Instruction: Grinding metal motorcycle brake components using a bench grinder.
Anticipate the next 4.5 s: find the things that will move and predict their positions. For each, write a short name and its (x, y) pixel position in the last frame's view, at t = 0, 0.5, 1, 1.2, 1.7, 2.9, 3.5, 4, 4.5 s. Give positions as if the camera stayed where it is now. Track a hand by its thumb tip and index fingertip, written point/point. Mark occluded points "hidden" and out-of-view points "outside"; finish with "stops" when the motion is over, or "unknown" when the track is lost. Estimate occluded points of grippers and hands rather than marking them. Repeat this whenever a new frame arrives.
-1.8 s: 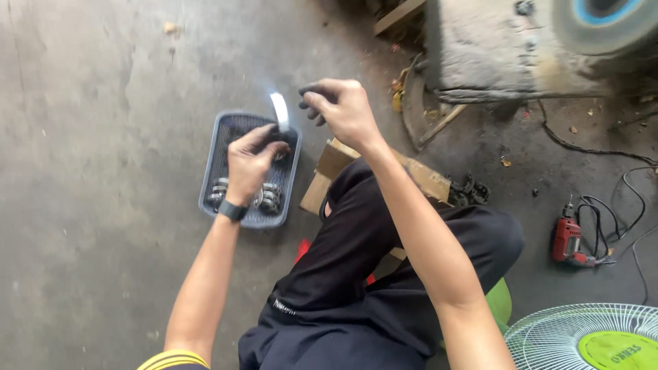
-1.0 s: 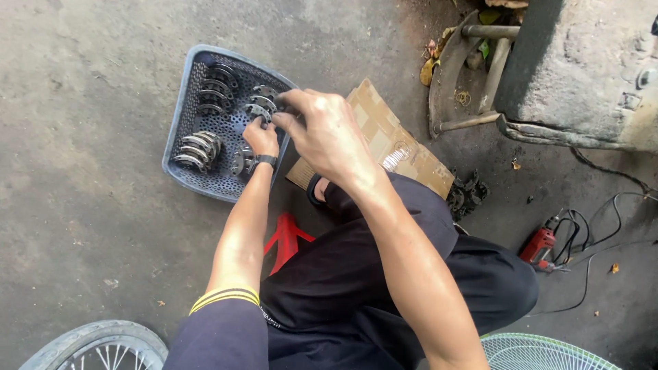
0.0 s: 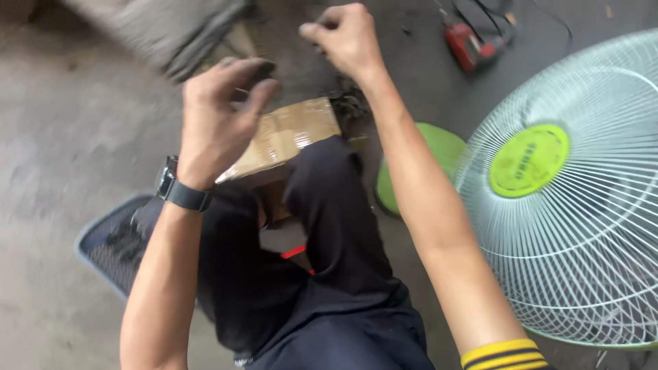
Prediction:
curved metal brake shoe: hidden hidden (357, 74) (337, 42) (245, 21) (226, 20) (233, 26) (213, 26) (241, 18)
left hand: (268, 81)/(267, 61) (367, 70)/(365, 53) (329, 61)/(325, 44) (312, 63)/(304, 34) (226, 37)/(217, 24) (217, 31)/(213, 24) (225, 31)/(222, 27) (203, 47)/(197, 37) (237, 28)/(233, 17)
right hand: (307, 28)/(316, 32) (372, 93)/(381, 87) (361, 67)/(359, 70) (352, 23)/(346, 42) (262, 25)/(257, 18) (250, 15)/(244, 9) (257, 15)/(251, 9) (232, 26)/(224, 15) (264, 4)/outside

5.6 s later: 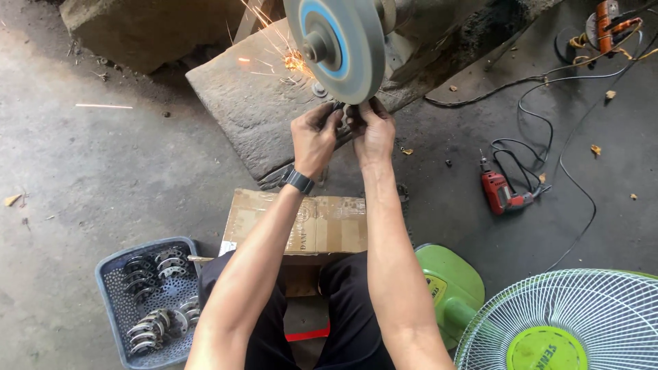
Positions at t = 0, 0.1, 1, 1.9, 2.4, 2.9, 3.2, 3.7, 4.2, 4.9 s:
curved metal brake shoe: (344, 106) (341, 105) (321, 104) (332, 102) (340, 105) (325, 100) (316, 96) (307, 97) (318, 96) (312, 95)
left hand: (337, 112)/(333, 102) (334, 113)/(330, 103) (310, 123)/(306, 111) (321, 118)/(316, 108) (334, 118)/(328, 109) (317, 119)/(314, 110) (306, 117)/(303, 105) (291, 117)/(290, 104) (308, 120)/(306, 107) (300, 115)/(296, 105)
right hand: (364, 97)/(359, 91) (359, 97)/(355, 92) (334, 106)/(331, 98) (347, 102)/(344, 93) (354, 96)/(351, 86) (339, 97)/(337, 92) (327, 98)/(323, 93) (319, 100)/(311, 95) (329, 97)/(325, 94) (323, 97)/(319, 95)

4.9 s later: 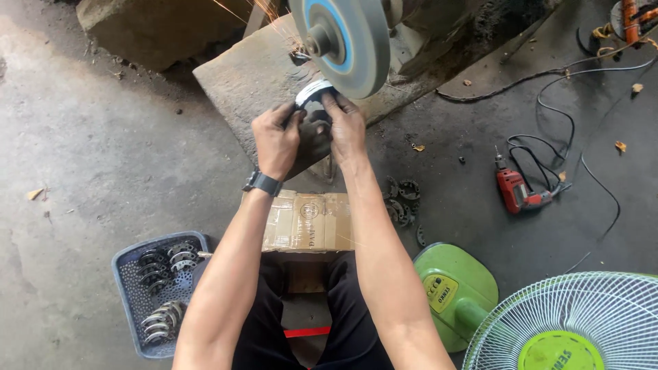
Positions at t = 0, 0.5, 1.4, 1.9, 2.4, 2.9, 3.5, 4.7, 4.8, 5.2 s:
curved metal brake shoe: (314, 92) (313, 95) (313, 94) (313, 98) (322, 102) (325, 98) (349, 102) (326, 101) (328, 100) (344, 102)
left hand: (301, 113)/(297, 103) (300, 115)/(297, 104) (300, 113)/(297, 101) (298, 117)/(296, 104) (316, 123)/(312, 111) (314, 123)/(310, 114) (339, 108)/(335, 100) (309, 119)/(305, 109) (313, 118)/(310, 107) (335, 109)/(331, 99)
right hand: (325, 95)/(321, 93) (325, 98)/(321, 94) (325, 99)/(321, 95) (325, 102)/(319, 96) (337, 101)/(333, 96) (336, 101)/(331, 94) (372, 98)/(365, 91) (338, 105)/(331, 99) (342, 104)/(335, 100) (365, 96)/(356, 90)

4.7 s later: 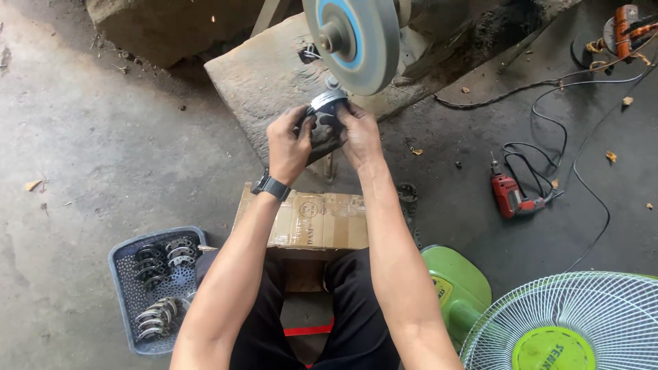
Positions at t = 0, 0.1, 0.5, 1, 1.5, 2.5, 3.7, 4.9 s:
curved metal brake shoe: (327, 101) (329, 100) (344, 102) (357, 103) (333, 101) (352, 102) (321, 99) (314, 93)
left hand: (311, 118)/(307, 108) (315, 118)/(312, 107) (336, 109)/(332, 99) (349, 110)/(345, 100) (320, 123)/(317, 112) (346, 109)/(341, 99) (304, 117)/(302, 103) (297, 114)/(294, 101)
right hand: (338, 105)/(331, 99) (343, 105)/(336, 100) (364, 96)/(356, 91) (378, 92)/(370, 88) (346, 105)/(339, 99) (374, 94)/(368, 87) (332, 104)/(326, 98) (323, 99)/(316, 92)

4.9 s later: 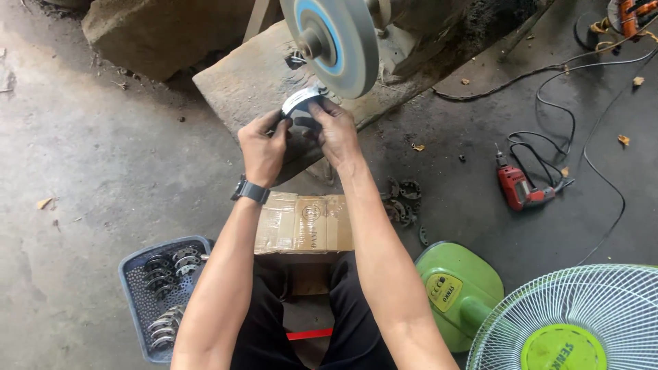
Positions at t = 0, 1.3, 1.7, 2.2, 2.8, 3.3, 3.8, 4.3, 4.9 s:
curved metal brake shoe: (301, 99) (308, 94) (297, 98) (303, 94) (338, 103) (341, 99) (317, 101) (339, 104) (323, 105)
left hand: (286, 120)/(282, 108) (297, 114)/(292, 101) (282, 117)/(280, 104) (292, 112)/(286, 100) (320, 105)/(319, 105) (324, 108)/(322, 106) (307, 124)/(304, 116) (317, 114)/(322, 100) (306, 123)/(307, 108)
right hand: (311, 103)/(304, 97) (320, 102)/(317, 89) (308, 110)/(302, 101) (315, 107)/(310, 96) (349, 109)/(343, 107) (352, 102)/(345, 101) (328, 101)/(321, 100) (350, 108)/(344, 104) (336, 107)/(331, 102)

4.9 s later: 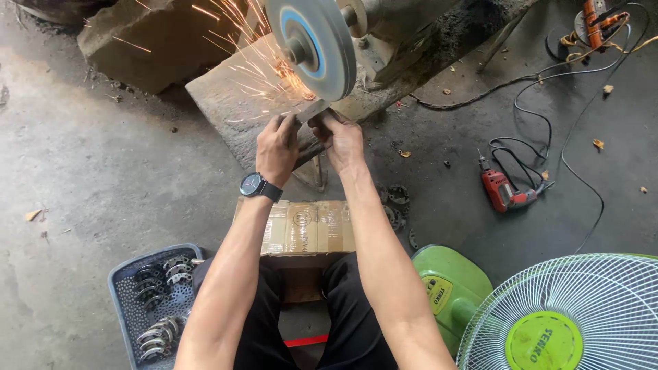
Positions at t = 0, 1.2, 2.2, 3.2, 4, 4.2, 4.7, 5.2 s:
curved metal brake shoe: (311, 111) (289, 124) outside (142, 299) hidden hidden hidden hidden
left hand: (295, 128)/(296, 113) (279, 145)/(273, 134) outside (154, 292)/(151, 296) (98, 279)/(105, 271) (189, 267)/(194, 256) (421, 261)/(417, 245) (405, 230)/(403, 222)
right hand: (324, 113)/(319, 108) (304, 120)/(298, 116) (43, 341)/(40, 335) (19, 348)/(18, 332) (109, 263)/(118, 253) (239, 209)/(251, 209) (424, 211)/(422, 213) (403, 212)/(416, 210)

